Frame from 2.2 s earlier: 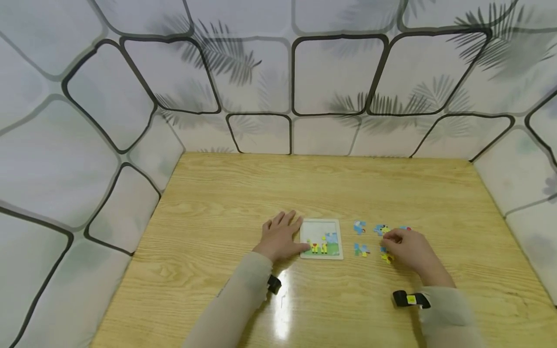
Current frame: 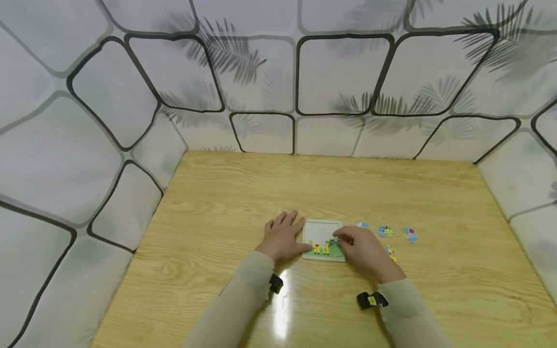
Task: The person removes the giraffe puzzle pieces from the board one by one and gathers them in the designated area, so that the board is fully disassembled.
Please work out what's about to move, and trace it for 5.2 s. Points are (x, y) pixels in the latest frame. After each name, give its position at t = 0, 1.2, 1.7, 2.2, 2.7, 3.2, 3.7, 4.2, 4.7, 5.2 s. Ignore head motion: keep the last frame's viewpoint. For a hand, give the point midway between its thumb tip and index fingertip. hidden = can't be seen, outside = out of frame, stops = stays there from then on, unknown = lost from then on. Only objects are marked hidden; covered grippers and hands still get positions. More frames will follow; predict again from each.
light blue puzzle piece with yellow tab: (334, 241) (348, 243) (380, 244) (417, 257) stops
right hand: (335, 240) (353, 242) (384, 239) (419, 250) (419, 250) (390, 243) (312, 250) (310, 248) stops

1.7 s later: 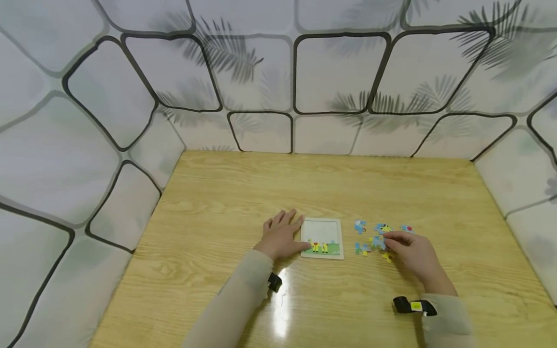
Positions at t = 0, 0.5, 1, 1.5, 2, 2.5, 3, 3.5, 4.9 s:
light blue puzzle piece with yellow tab: (379, 242) (414, 255) stops
green corner puzzle piece with yellow and red tab: (311, 246) (311, 246) (311, 246) (311, 246) (309, 247) (310, 246) (310, 246) (310, 247) (354, 263)
right hand: (382, 237) (417, 248) (417, 247) (388, 241) (311, 249) (309, 246) (309, 246) (311, 242) (358, 259)

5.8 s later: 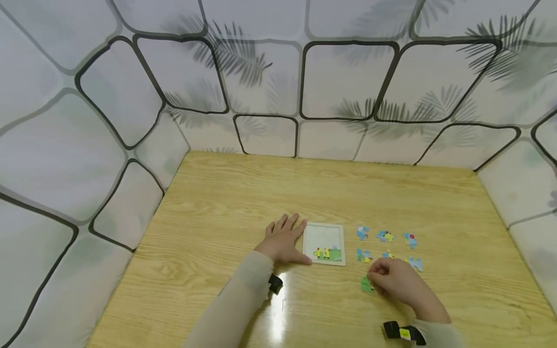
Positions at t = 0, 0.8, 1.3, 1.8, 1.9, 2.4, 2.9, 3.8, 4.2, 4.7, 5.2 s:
green puzzle piece with yellow giraffe legs: (324, 254) (321, 254) (321, 253) (321, 252) (321, 252) (321, 253) (322, 254) (358, 256) (385, 280) (391, 286) hidden
right hand: (366, 275) (320, 254) (319, 253) (320, 255) (320, 255) (322, 251) (326, 252) (362, 254) (388, 276) (394, 279) (361, 261)

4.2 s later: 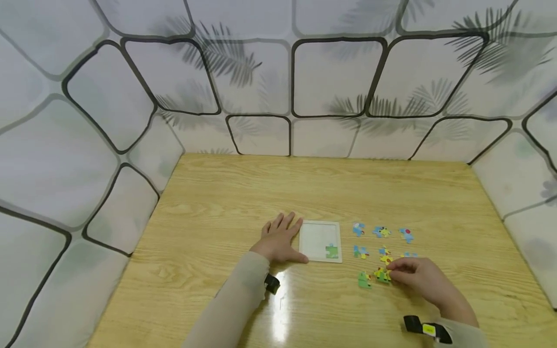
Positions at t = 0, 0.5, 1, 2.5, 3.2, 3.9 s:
green corner puzzle piece with blue tab: (332, 251) (332, 251) (332, 251) (336, 253) (387, 264) (412, 284)
right hand: (385, 271) (390, 274) (357, 257) (338, 251) (386, 257) (412, 276)

